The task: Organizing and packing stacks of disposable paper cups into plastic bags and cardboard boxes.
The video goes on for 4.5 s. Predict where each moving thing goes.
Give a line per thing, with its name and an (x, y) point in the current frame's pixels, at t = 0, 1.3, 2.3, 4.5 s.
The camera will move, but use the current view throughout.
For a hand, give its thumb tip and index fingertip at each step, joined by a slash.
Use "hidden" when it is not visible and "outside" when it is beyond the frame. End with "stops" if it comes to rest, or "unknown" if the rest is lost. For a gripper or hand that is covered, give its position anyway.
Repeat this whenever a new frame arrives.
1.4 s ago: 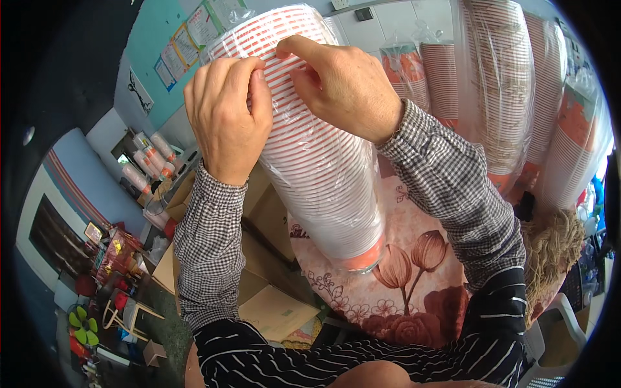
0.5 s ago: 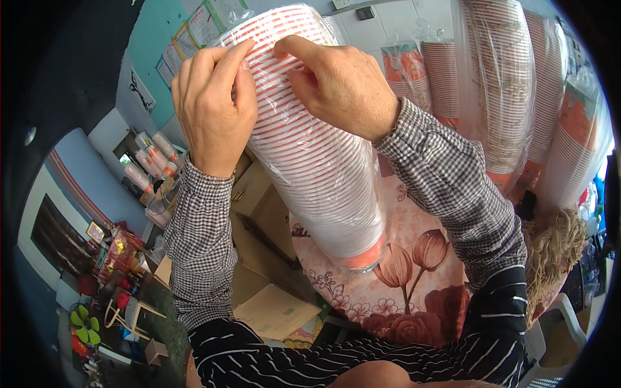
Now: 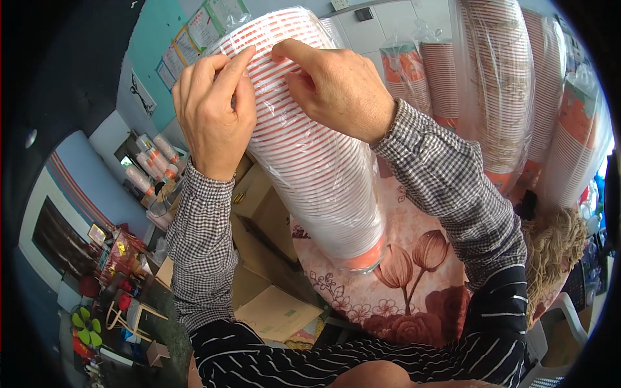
left hand: (241, 73)/(254, 47) (239, 70)/(254, 51) (250, 85)/(259, 68) (235, 75)/(247, 50)

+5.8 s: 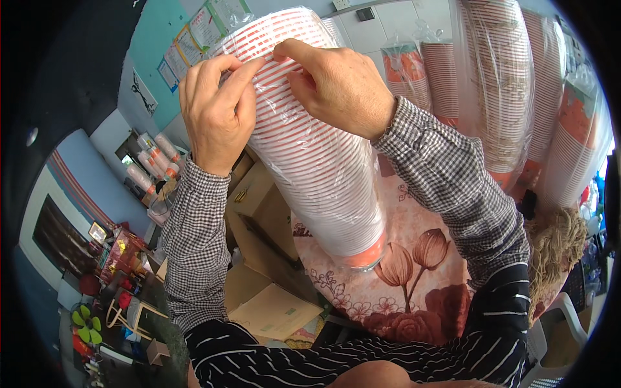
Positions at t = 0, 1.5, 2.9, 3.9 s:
left hand: (246, 77)/(261, 60) (255, 72)/(263, 50) (250, 65)/(251, 54) (249, 62)/(250, 53)

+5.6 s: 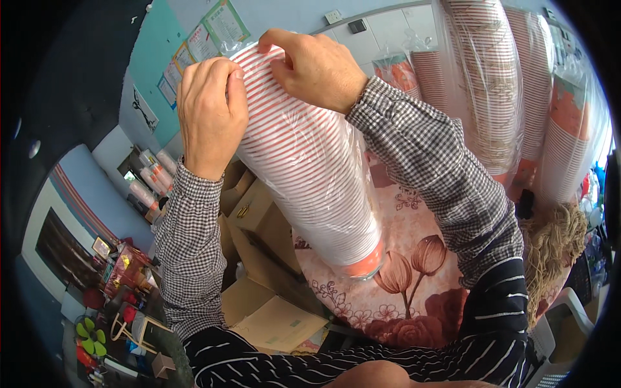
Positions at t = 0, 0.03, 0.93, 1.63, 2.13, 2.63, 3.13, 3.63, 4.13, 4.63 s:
tall stack of orange and white paper cups in a clear plastic bag: (303, 161) (303, 161) (303, 161) (303, 161) (303, 161) (303, 161) (314, 168) (363, 180) (393, 172) (359, 156)
left hand: (238, 72)/(237, 70) (238, 72)/(237, 70) (227, 56)/(231, 58) (230, 58)/(233, 57) (229, 60)/(226, 54) (279, 164)/(269, 132) (333, 262)/(317, 244) (360, 274)/(342, 248) (341, 266)/(330, 232) (315, 215)/(314, 190)
right hand: (276, 66)/(263, 50) (277, 65)/(264, 50) (276, 67)/(262, 51) (276, 68)/(263, 50) (276, 69)/(268, 54) (397, 93)/(393, 81) (402, 239)/(403, 217) (380, 277)/(384, 239) (391, 275)/(391, 239) (352, 234)/(358, 195)

